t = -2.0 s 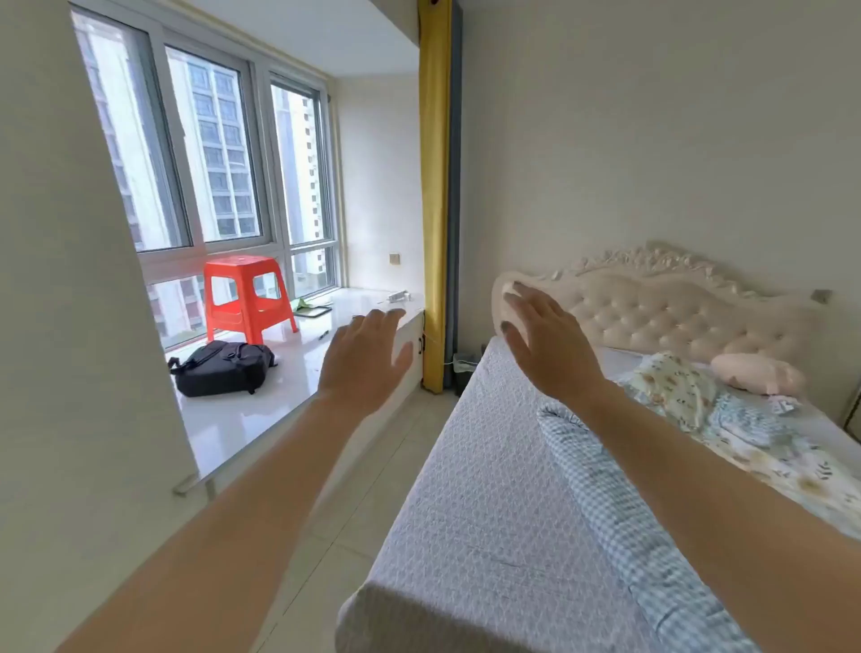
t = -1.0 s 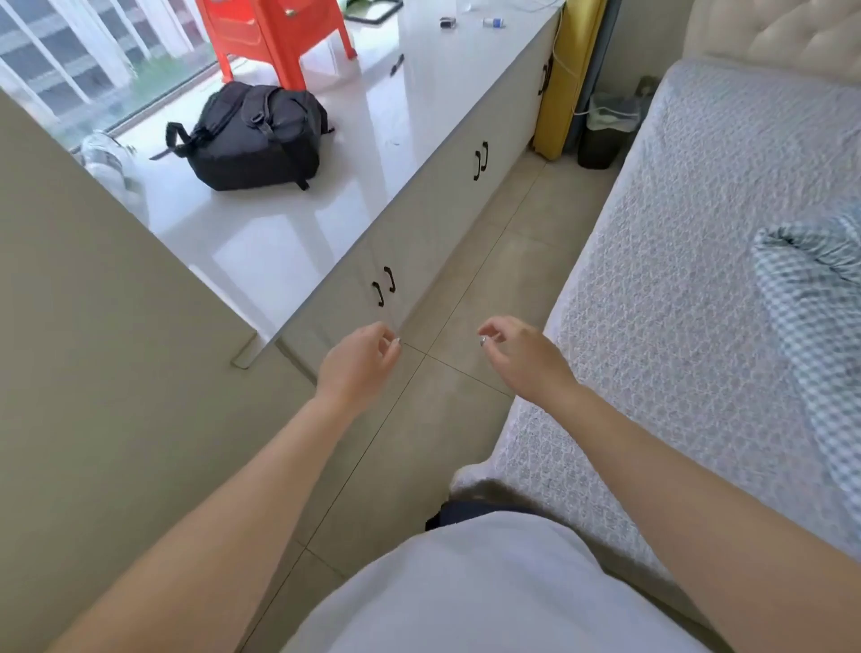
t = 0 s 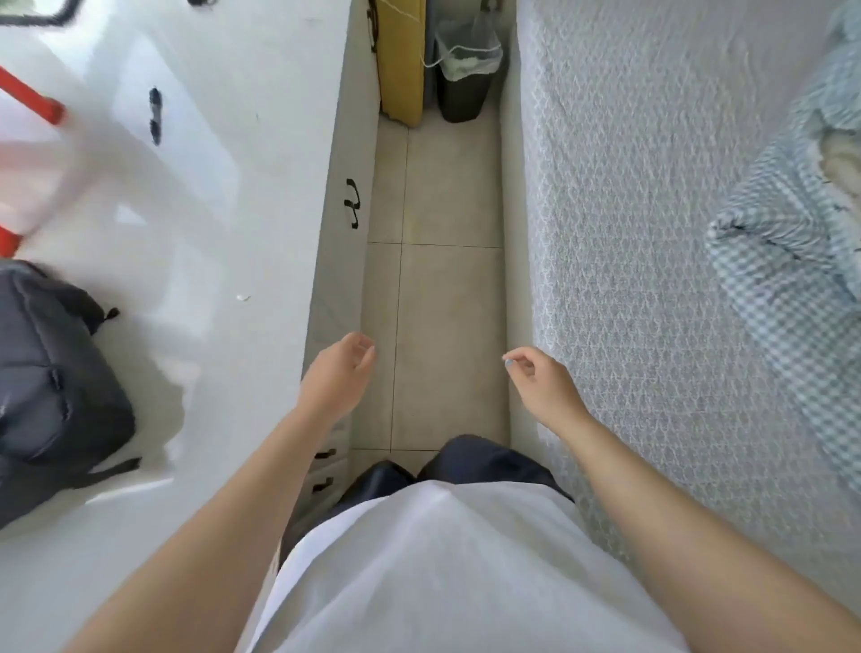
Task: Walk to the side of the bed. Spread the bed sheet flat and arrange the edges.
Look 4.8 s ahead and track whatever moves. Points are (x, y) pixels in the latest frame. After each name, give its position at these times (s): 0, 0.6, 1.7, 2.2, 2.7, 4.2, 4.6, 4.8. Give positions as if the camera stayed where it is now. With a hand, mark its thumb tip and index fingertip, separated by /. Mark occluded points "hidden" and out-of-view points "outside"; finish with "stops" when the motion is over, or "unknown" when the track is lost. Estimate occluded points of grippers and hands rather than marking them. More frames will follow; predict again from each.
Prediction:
floral and blue gingham quilt: (800, 289) (800, 289) (800, 289) (830, 280) (809, 283) (792, 169) (796, 104) (770, 68)
left hand: (373, 346)/(372, 345) (519, 146)/(523, 154) (687, 80)/(685, 92) (773, 183)/(794, 185) (807, 190)/(814, 202) (710, 111)/(743, 117) (693, 25)/(694, 28) outside
right hand: (509, 363)/(500, 364) (616, 197)/(608, 205) (724, 166)/(717, 178) (756, 219)/(776, 241) (723, 225)/(727, 243) (758, 144)/(761, 130) (728, 72)/(717, 77) (681, 61)/(672, 71)

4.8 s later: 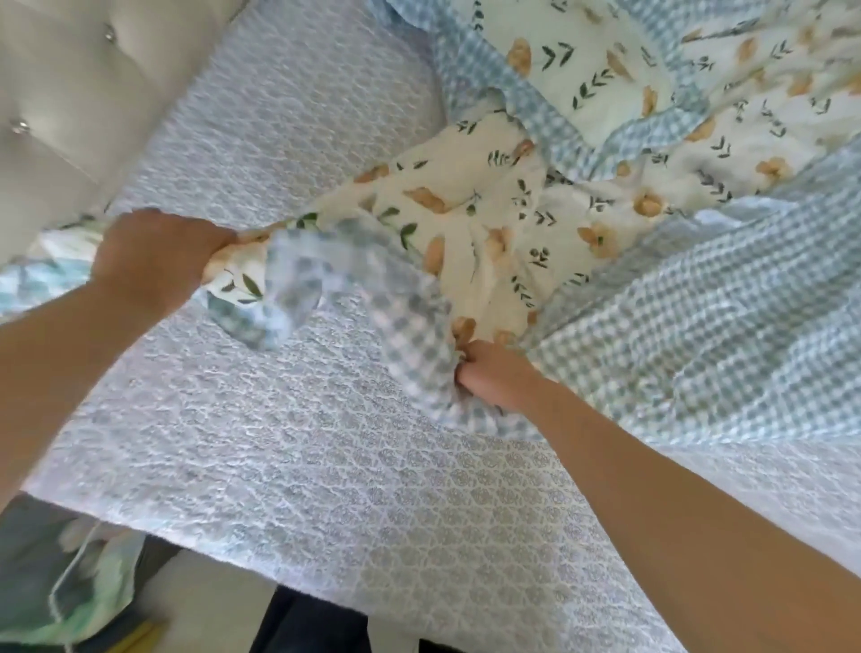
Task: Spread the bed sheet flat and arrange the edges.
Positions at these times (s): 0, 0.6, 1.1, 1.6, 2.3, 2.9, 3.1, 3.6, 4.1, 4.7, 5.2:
floral and blue gingham quilt: (605, 283) (329, 257) (334, 249) (290, 276) (273, 200) (331, 197) (368, 200) (377, 141) (382, 145) (382, 145) (385, 179)
floral pillow with gingham trim: (572, 74) (572, 74) (572, 74) (572, 74) (572, 74) (572, 74) (572, 74) (572, 74) (542, 17) outside outside
left hand: (218, 262)/(221, 264) (101, 361)/(127, 345) (104, 299)/(122, 280) (167, 205)/(151, 173) (171, 148)/(159, 113) (253, 128)/(268, 108) (328, 105)/(333, 91) (332, 105)/(325, 118) (327, 104)/(320, 127) (339, 106)/(344, 89) (332, 111)/(348, 76)
right hand: (455, 369)/(461, 389) (260, 375)/(257, 367) (255, 298)/(254, 291) (239, 181)/(234, 181) (225, 24)/(230, 37) (304, 125)/(311, 119) (357, 84)/(349, 83) (370, 41)/(374, 60) (441, 19)/outside (376, 84)/(357, 42) (383, 27)/(363, 17)

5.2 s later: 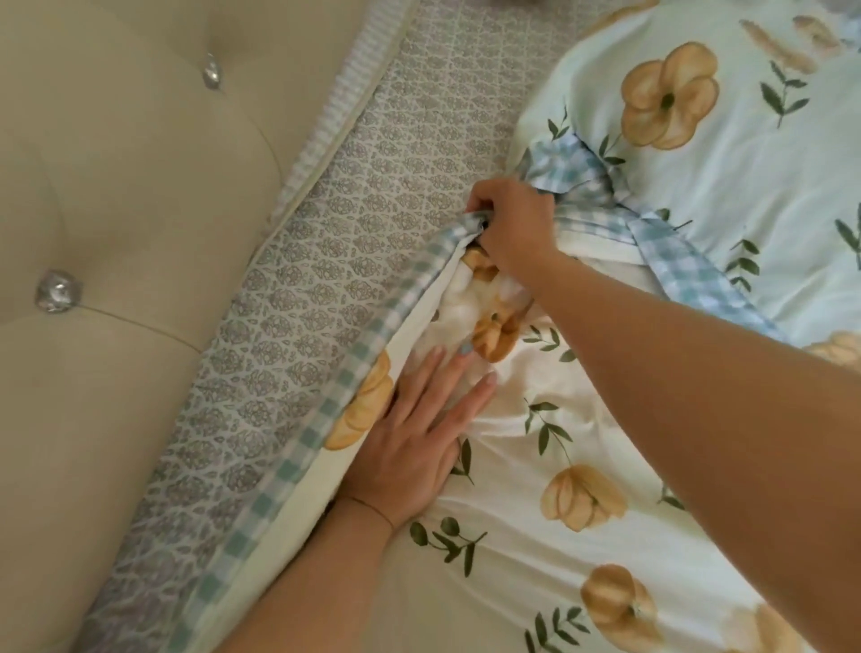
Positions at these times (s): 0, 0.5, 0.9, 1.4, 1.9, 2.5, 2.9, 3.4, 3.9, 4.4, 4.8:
floral and blue gingham quilt: (538, 485) (569, 459) (569, 459) (574, 450) (597, 351) (521, 399) (505, 536) (459, 617) (446, 650) outside outside
floral pillow with gingham trim: (727, 175) (727, 175) outside (852, 168) outside (665, 150) stops
left hand: (448, 423)/(485, 368) (432, 404)/(407, 333) (430, 407)/(409, 341) (431, 408)/(410, 339) (433, 414)/(413, 336) (436, 413)/(414, 335) (437, 402)/(414, 332) (281, 641)/(232, 551) (266, 633)/(203, 545) outside/(215, 584) outside
right hand: (504, 226)/(470, 217) (488, 172)/(471, 178) (669, 198)/(654, 139) (700, 295)/(679, 208) (643, 24)/(630, 39) (446, 214)/(454, 204) (439, 310)/(449, 267) (284, 332)/(321, 376) (257, 400)/(266, 332) (339, 623)/(311, 530) outside

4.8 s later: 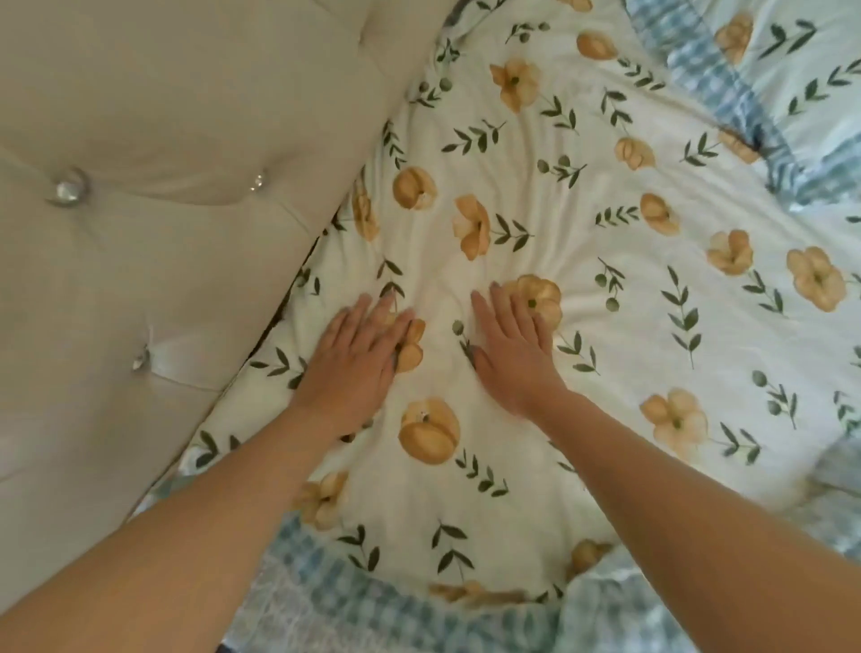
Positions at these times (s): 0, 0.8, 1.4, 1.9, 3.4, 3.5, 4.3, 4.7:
floral and blue gingham quilt: (592, 310) (551, 402) (625, 423) (763, 426) outside outside outside outside
left hand: (391, 351)/(405, 306) (231, 487)/(210, 471) (452, 573)/(469, 556) (685, 640)/(667, 573) outside outside outside outside
right hand: (474, 341)/(480, 288) (420, 527)/(415, 508) (621, 561)/(588, 547) outside/(835, 529) outside outside outside outside

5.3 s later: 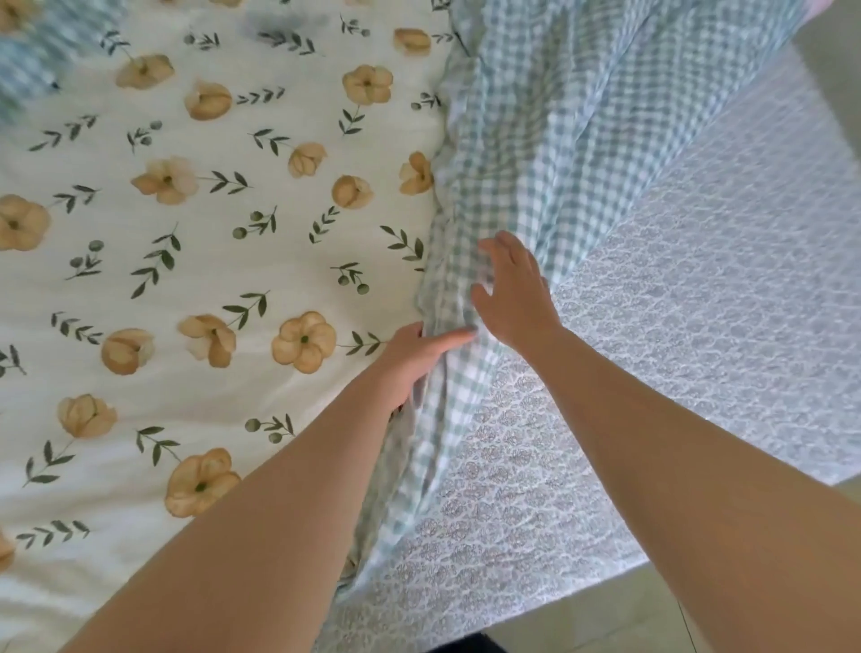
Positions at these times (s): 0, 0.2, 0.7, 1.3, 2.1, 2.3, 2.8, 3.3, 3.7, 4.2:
floral and blue gingham quilt: (336, 242) (359, 244) (467, 293) (489, 354) (527, 328) (539, 282) (536, 240) (572, 254) (654, 324) (718, 339)
left hand: (484, 326)/(451, 338) (514, 352)/(493, 318) (597, 485)/(566, 423) (599, 567)/(603, 559) (614, 390)/(614, 380) (602, 334)/(609, 322) (623, 305)/(614, 279) (762, 402)/(688, 353) (752, 442)/(738, 419) (760, 496)/(752, 481)
right hand: (479, 278)/(483, 238) (480, 250)/(511, 224) (646, 380)/(643, 367) (638, 398)/(704, 351) (677, 398)/(703, 351) (668, 342)/(669, 312) (624, 260)/(630, 215) (704, 257)/(698, 258) (842, 357)/(813, 353) outside/(829, 333)

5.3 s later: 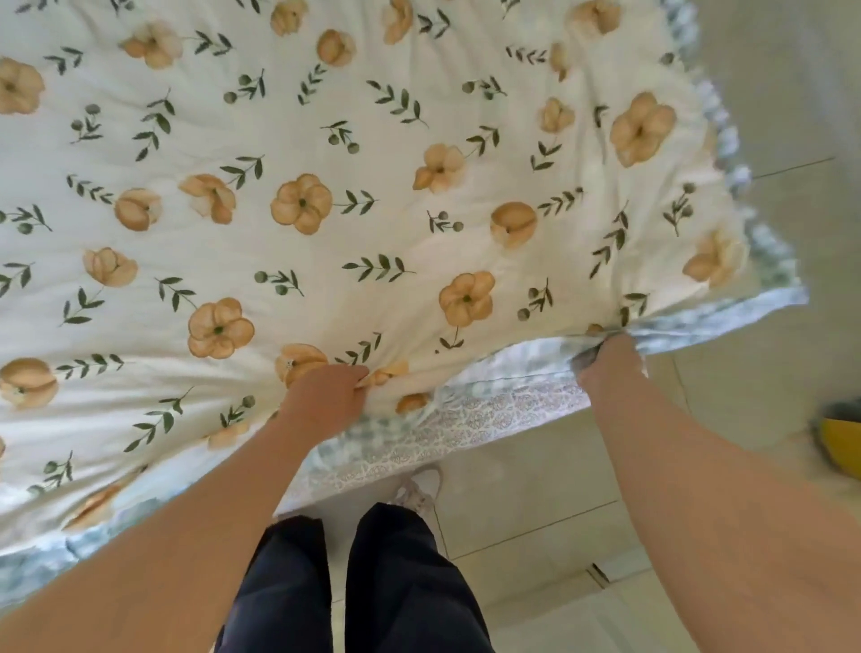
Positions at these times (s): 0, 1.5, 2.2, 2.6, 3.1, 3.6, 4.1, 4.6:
floral and blue gingham quilt: (363, 215) (383, 223) (419, 229) (406, 214) (406, 214) (388, 209) (379, 205) (405, 186)
left hand: (361, 378)/(364, 384) (585, 382)/(588, 307) (630, 357)/(637, 342) (679, 307)/(666, 287) (612, 174)/(595, 142) (548, 151)/(531, 120) (562, 112)/(542, 80) (564, 88)/(546, 58)
right hand: (591, 346)/(589, 343) (694, 284)/(666, 304) (711, 303)/(695, 325) (702, 295)/(688, 294) (659, 169)/(648, 172) (604, 202)/(595, 205) (577, 146)/(567, 160) (576, 58)/(558, 86)

